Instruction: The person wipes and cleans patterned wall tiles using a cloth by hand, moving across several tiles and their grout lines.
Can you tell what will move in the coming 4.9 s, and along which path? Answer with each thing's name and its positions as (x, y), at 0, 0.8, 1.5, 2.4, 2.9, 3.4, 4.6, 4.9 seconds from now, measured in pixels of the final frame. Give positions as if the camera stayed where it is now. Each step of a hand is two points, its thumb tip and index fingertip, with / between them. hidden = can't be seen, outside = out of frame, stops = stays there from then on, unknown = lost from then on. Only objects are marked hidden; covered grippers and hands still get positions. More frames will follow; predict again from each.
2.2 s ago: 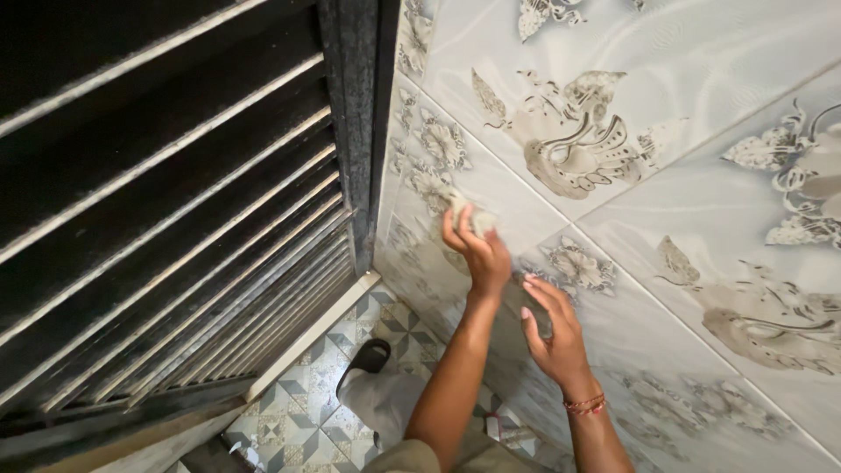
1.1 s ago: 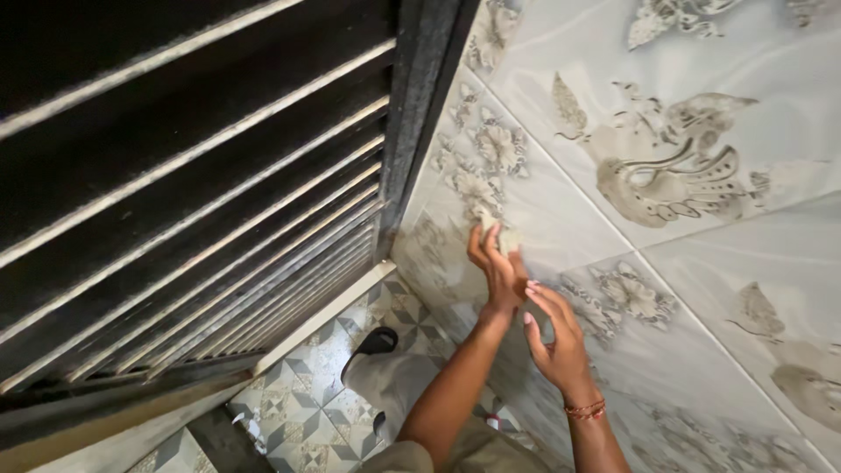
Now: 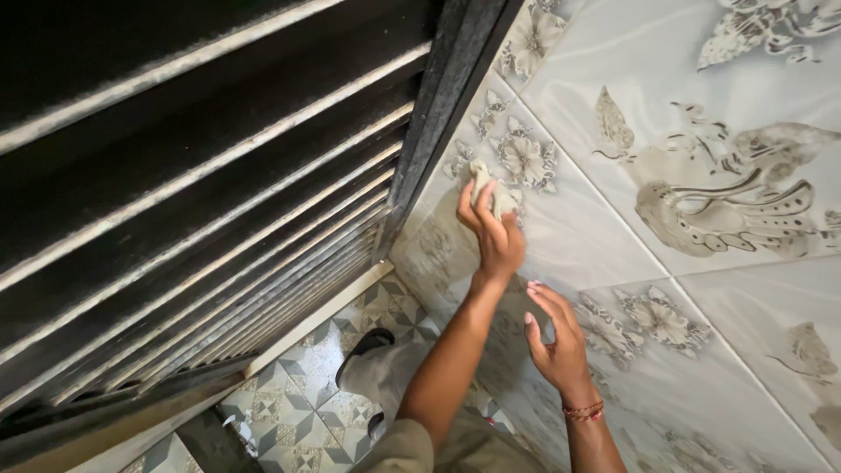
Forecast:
small cream cleaning cloth: (490, 189) (468, 192) (484, 210) (502, 228) (485, 234) (489, 228) (492, 280) (483, 268)
left hand: (506, 212)/(489, 184) (487, 208)/(467, 185) (497, 226)/(480, 202) (518, 252)/(498, 224) (503, 254)/(483, 231) (504, 244)/(487, 224) (511, 291)/(490, 278) (497, 278)/(479, 265)
right hand: (528, 316)/(530, 290) (518, 314)/(519, 288) (523, 309)/(525, 284) (527, 308)/(537, 269) (529, 307)/(544, 268) (538, 313)/(551, 275) (523, 330)/(531, 295) (520, 330)/(527, 296)

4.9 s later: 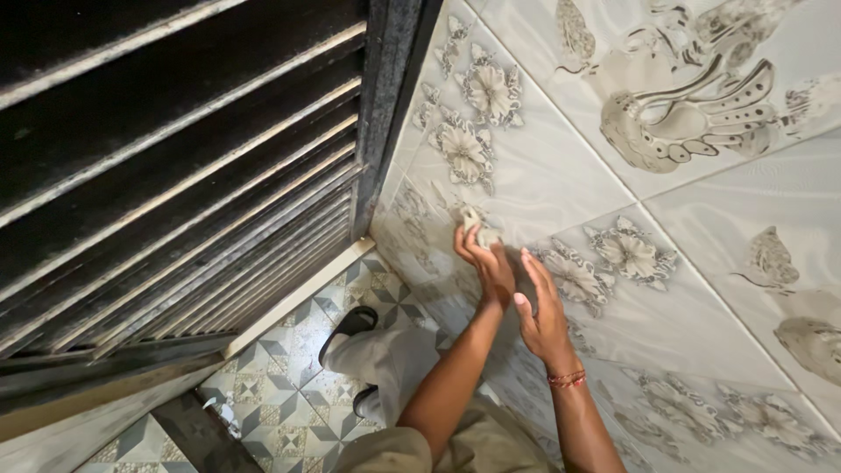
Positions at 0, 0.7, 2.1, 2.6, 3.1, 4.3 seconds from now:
small cream cleaning cloth: (478, 229) (483, 242) (473, 210) (484, 213) (454, 197) (437, 189)
left hand: (493, 240)/(475, 225) (498, 250)/(480, 239) (487, 222)/(471, 207) (497, 227)/(479, 209) (468, 205)/(451, 194) (450, 199)/(434, 185)
right hand: (516, 292)/(525, 256) (516, 293)/(523, 257) (510, 287)/(513, 253) (506, 282)/(510, 248) (507, 283)/(511, 249) (477, 262)/(482, 228)

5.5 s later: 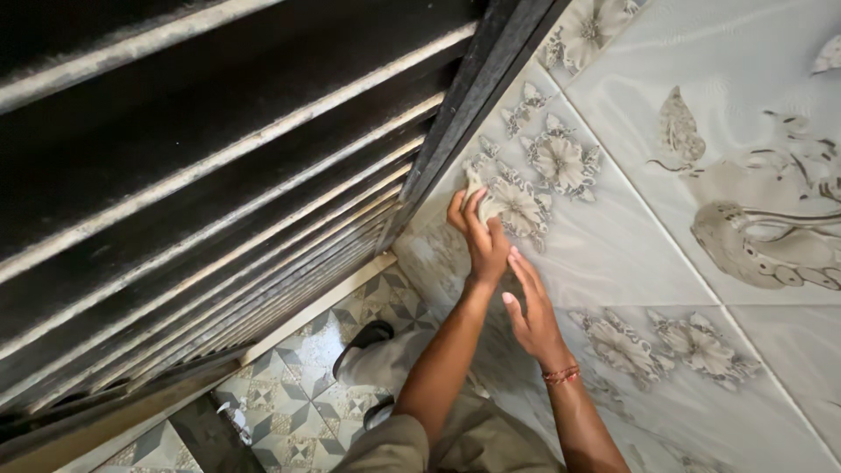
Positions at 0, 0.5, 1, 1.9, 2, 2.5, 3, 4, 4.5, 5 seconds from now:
small cream cleaning cloth: (481, 194) (479, 189) (458, 211) (510, 164) (494, 176) (461, 202) (475, 219) (472, 212) (439, 190) (472, 220)
left hand: (493, 216)/(479, 191) (489, 211)/(475, 184) (469, 222)/(453, 204) (513, 190)/(503, 159) (500, 195)/(488, 168) (474, 218)/(456, 196) (485, 228)/(469, 212) (481, 219)/(465, 206) (452, 198)/(434, 189) (479, 226)/(462, 213)

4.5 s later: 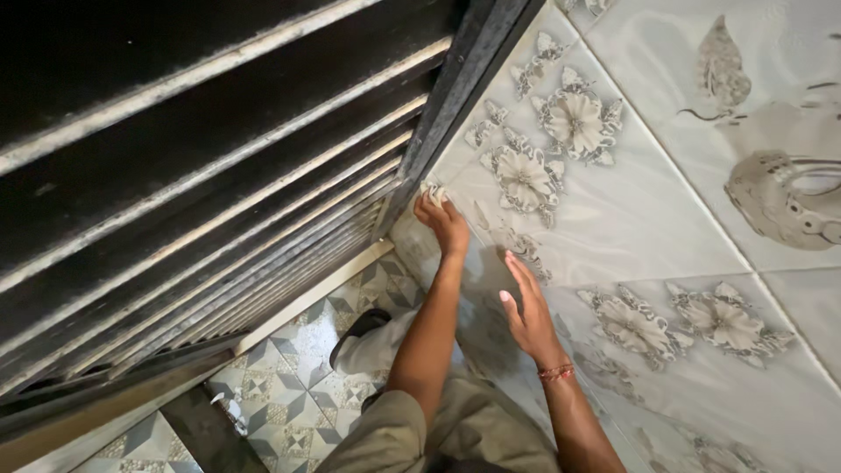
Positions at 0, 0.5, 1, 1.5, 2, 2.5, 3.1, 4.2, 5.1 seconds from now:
small cream cleaning cloth: (434, 194) (467, 224) (439, 200) (463, 242) (458, 208) (476, 256) (493, 230) (592, 370) (631, 431)
left hand: (446, 202)/(428, 193) (474, 230)/(456, 217) (452, 205)/(433, 197) (477, 243)/(456, 237) (471, 216)/(452, 207) (485, 258)/(467, 255) (502, 232)/(480, 223) (583, 331)/(599, 344) (678, 402)/(672, 396)
right hand: (503, 293)/(508, 259) (505, 296)/(510, 262) (505, 302)/(510, 268) (507, 304)/(511, 271) (514, 305)/(520, 271) (522, 310)/(530, 278) (533, 316)/(543, 285) (609, 392)/(604, 385) outside/(621, 423)

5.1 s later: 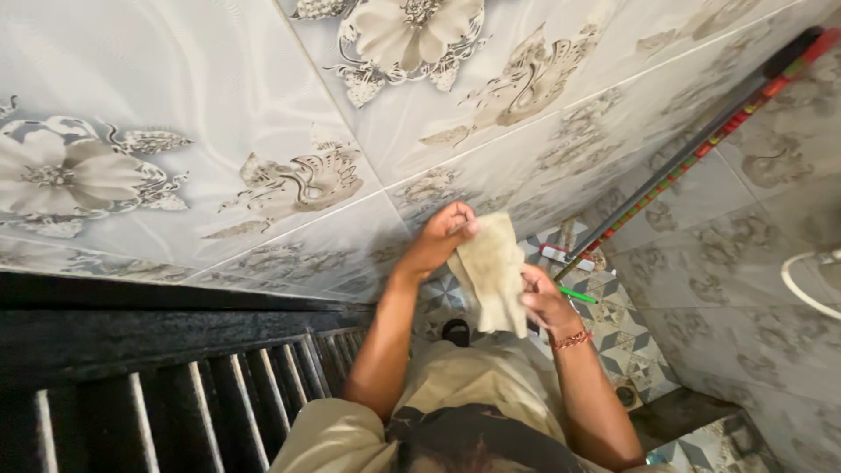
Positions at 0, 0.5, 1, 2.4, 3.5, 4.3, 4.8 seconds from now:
small cream cleaning cloth: (491, 269) (522, 237) (520, 230) (446, 182) (426, 215) (429, 223) (423, 188)
left hand: (476, 227)/(474, 225) (476, 222)/(477, 219) (418, 221)/(413, 222) (376, 203)/(372, 171) (377, 196)/(381, 171) (370, 192)/(380, 185) (362, 202)/(370, 193)
right hand: (516, 295)/(491, 265) (594, 285)/(533, 221) (499, 235)/(504, 221) (427, 186)/(438, 166) (412, 217)/(412, 202) (415, 227)/(433, 218) (406, 191)/(426, 184)

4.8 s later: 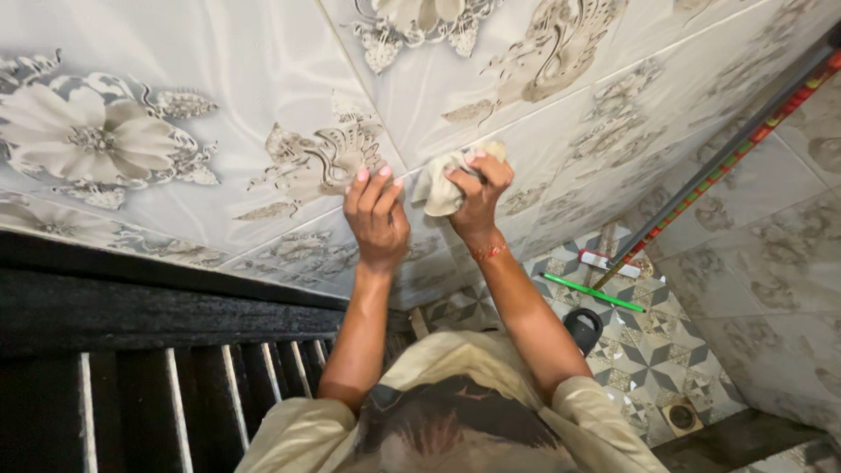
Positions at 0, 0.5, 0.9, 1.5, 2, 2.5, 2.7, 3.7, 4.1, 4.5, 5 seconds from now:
small cream cleaning cloth: (451, 179) (438, 229) (445, 205) (434, 236) (447, 240) (440, 215) (451, 223) (442, 238) (449, 221) (451, 236) (458, 241)
left hand: (391, 193)/(398, 183) (392, 197)/(399, 187) (388, 197)/(396, 185) (390, 201)/(397, 190) (399, 214)/(407, 201) (402, 210)/(408, 197) (399, 211)/(406, 197) (404, 220)/(406, 202) (416, 222)/(406, 205) (419, 224)/(410, 209) (414, 227)/(411, 214)
right hand: (434, 183)/(453, 174) (423, 231)/(442, 213) (438, 207)/(448, 195) (426, 242)/(434, 226) (444, 245)/(454, 231) (436, 224)/(447, 210) (444, 230)/(460, 216) (440, 243)/(437, 225) (438, 228)/(448, 212) (446, 240)/(445, 228) (454, 244)/(458, 232)

